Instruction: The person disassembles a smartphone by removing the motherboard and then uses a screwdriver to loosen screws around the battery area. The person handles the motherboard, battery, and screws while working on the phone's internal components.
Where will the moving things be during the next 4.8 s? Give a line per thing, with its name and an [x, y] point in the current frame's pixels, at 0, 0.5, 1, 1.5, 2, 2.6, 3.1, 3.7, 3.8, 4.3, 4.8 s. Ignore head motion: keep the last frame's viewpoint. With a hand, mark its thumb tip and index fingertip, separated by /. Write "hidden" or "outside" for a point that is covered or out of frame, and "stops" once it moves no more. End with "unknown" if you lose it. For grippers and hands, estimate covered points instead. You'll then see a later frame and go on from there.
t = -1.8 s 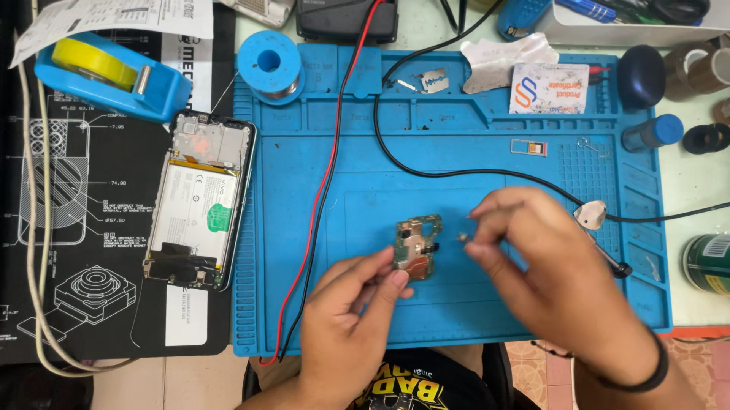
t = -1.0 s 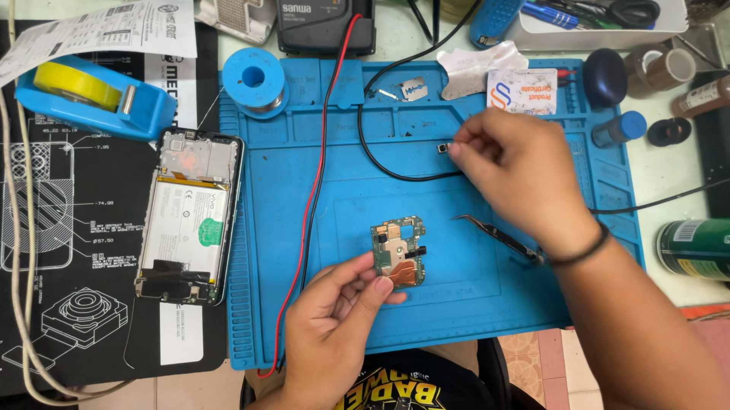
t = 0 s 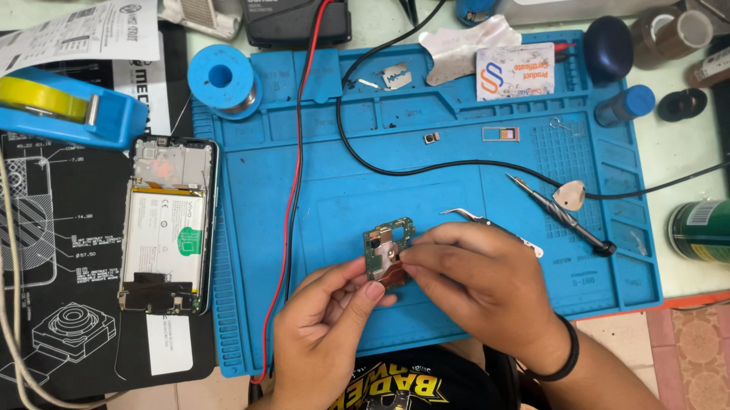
green phone motherboard: [389, 251] [406, 252] [408, 250] [390, 248] [401, 252] [416, 245] [407, 240] [405, 248] stops
tiny black rubber cap: hidden hidden hidden [579, 146] [579, 146] hidden hidden [583, 146] [584, 142] [526, 142] [451, 140]
small black and copper camera module: [374, 241] [401, 243] [406, 239] [381, 239] [399, 243] hidden hidden hidden hidden hidden hidden
left hand: [373, 291]/[369, 259] [389, 290]/[388, 260] [394, 288]/[391, 260] [380, 288]/[374, 258] [392, 293]/[384, 265] [403, 278]/[398, 252] [400, 271]/[393, 244] [398, 280]/[389, 253] [400, 279]/[392, 252] [399, 275]/[393, 250] [392, 278]/[389, 251]
right hand: [414, 273]/[410, 253] [423, 269]/[422, 255] [424, 264]/[426, 251] [406, 267]/[408, 245] [414, 267]/[415, 257] [485, 184]/[490, 172] [501, 138]/[501, 121] [591, 152]/[594, 136] [590, 150]/[592, 139] [481, 138]/[483, 132] [462, 228]/[459, 196]

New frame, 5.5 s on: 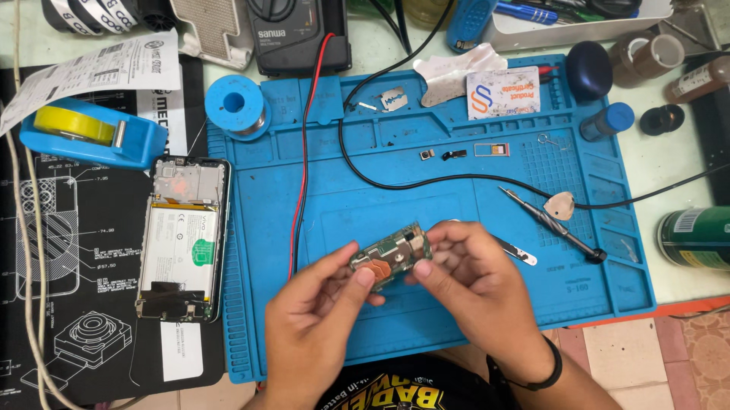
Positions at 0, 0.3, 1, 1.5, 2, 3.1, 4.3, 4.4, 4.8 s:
green phone motherboard: [390, 255] [391, 254] [398, 254] [397, 255] [395, 248] [419, 251] [416, 258] stops
left hand: [365, 281]/[359, 246] [362, 261]/[362, 228] [376, 270]/[380, 241] [374, 268]/[373, 236] [371, 262]/[369, 229] [396, 298]/[375, 247] stops
right hand: [422, 268]/[428, 237] [427, 249]/[436, 236] [427, 246]/[436, 240] [432, 244]/[441, 239] [462, 153]/[468, 144] [458, 254]/[450, 228] [452, 273]/[456, 232] stops

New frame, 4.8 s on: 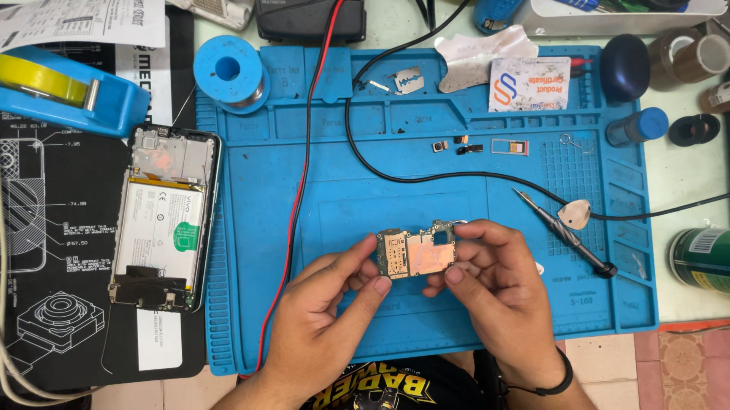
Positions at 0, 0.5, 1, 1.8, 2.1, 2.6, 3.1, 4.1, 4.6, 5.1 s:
green phone motherboard: [416, 251] [417, 252] [423, 254] [439, 245] [426, 249] [420, 250] [424, 254] [484, 120] [443, 128] [443, 128]
phone frame with white battery: [164, 219] [164, 219] [164, 219] [164, 219] [164, 219] [164, 219] [164, 219] [164, 219] [164, 219] [159, 253]
left hand: [385, 291]/[377, 239] [384, 291]/[376, 241] [391, 291]/[383, 241] [403, 282]/[396, 237] [393, 287]/[385, 239] [388, 288]/[380, 237] [389, 285]/[385, 238] [434, 265]/[426, 216] [443, 267]/[441, 239] [442, 265]/[441, 236]
right hand: [450, 271]/[459, 227] [453, 276]/[466, 232] [461, 277]/[473, 236] [481, 267]/[489, 226] [470, 270]/[477, 232] [461, 270]/[468, 230] [446, 283]/[458, 221] [501, 151]/[500, 91] [429, 192]/[422, 150] [211, 211]/[139, 207]

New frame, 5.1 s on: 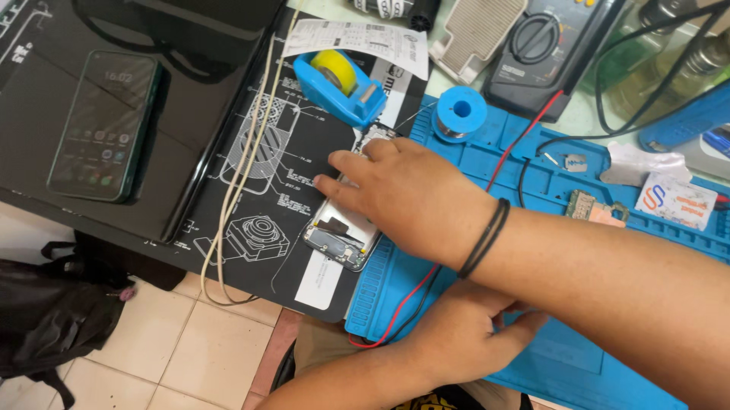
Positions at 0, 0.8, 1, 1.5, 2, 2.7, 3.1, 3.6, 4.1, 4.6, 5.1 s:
phone frame with white battery: [346, 216] [359, 216] [362, 216] [370, 202] [386, 190] [510, 267] [513, 301] [515, 298] [508, 302] [500, 302] [502, 300]
left hand: [539, 324]/[545, 298] [553, 331]/[551, 307] [553, 332]/[552, 305] [545, 327]/[549, 303] [532, 327]/[531, 304] [482, 292]/[497, 264] [482, 307]/[503, 283] [479, 311]/[498, 286] [476, 315]/[489, 288] [468, 309]/[482, 281] [495, 357]/[483, 254]
right hand: [367, 202]/[319, 178] [364, 211]/[351, 196] [372, 214]/[348, 200] [396, 204]/[331, 190] [405, 237]/[347, 139] [508, 274]/[507, 225] [527, 310]/[516, 274] [519, 351]/[523, 285] [510, 356]/[518, 293] [496, 350]/[507, 293] [478, 366]/[491, 310]

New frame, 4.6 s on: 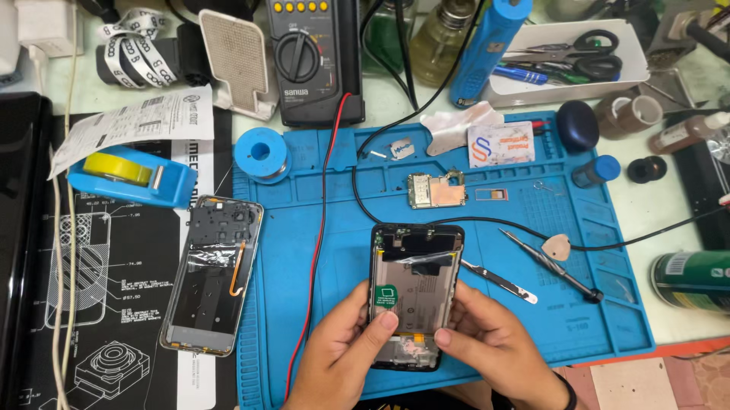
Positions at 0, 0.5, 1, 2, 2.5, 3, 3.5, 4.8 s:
phone frame with white battery: [413, 296] [398, 299] [395, 319] [412, 286] [415, 293] stops
curved metal tweezers: [497, 280] [497, 280] [482, 275] [574, 208] stops
silver precision screwdriver: [551, 264] [551, 264] [551, 264] [553, 265] [537, 280] [526, 278] [486, 277] [485, 272]
left hand: [390, 316]/[398, 280] [423, 355]/[381, 258] [379, 365]/[377, 275] [410, 336]/[424, 255] [413, 338]/[456, 294] [413, 339]/[444, 298] stops
right hand: [440, 336]/[432, 276] [423, 365]/[412, 306] [477, 289]/[477, 270] [558, 276]/[559, 255] [553, 297]/[557, 280] [533, 285]/[536, 269] [504, 286]/[521, 279] [519, 281]/[548, 276]

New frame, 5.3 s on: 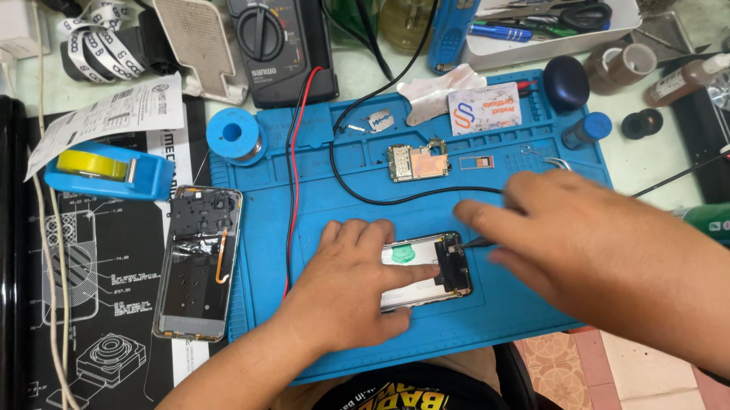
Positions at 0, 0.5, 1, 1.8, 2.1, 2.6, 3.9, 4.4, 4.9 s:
phone frame with white battery: [401, 273] [403, 273] [410, 278] [411, 276] [414, 277] [412, 278] [416, 276] [412, 276] [415, 284]
silver precision screwdriver: [481, 243] [496, 242] [513, 242] [521, 234] [514, 231] [464, 242] hidden [519, 231] [518, 244]
left hand: [402, 319]/[434, 273] [410, 316]/[433, 272] [424, 268]/[423, 248] [439, 329]/[447, 271] [433, 329]/[446, 279] [428, 327]/[443, 283] [434, 326]/[448, 279] [436, 319]/[440, 271] [427, 261]/[424, 245]
right hand: [511, 262]/[465, 210] [530, 262]/[512, 245] [531, 240]/[524, 241] [529, 241]/[544, 230] [514, 233]/[536, 225] [512, 257]/[499, 240] [510, 255]/[470, 234] [554, 248]/[546, 231] [537, 237]/[531, 242]

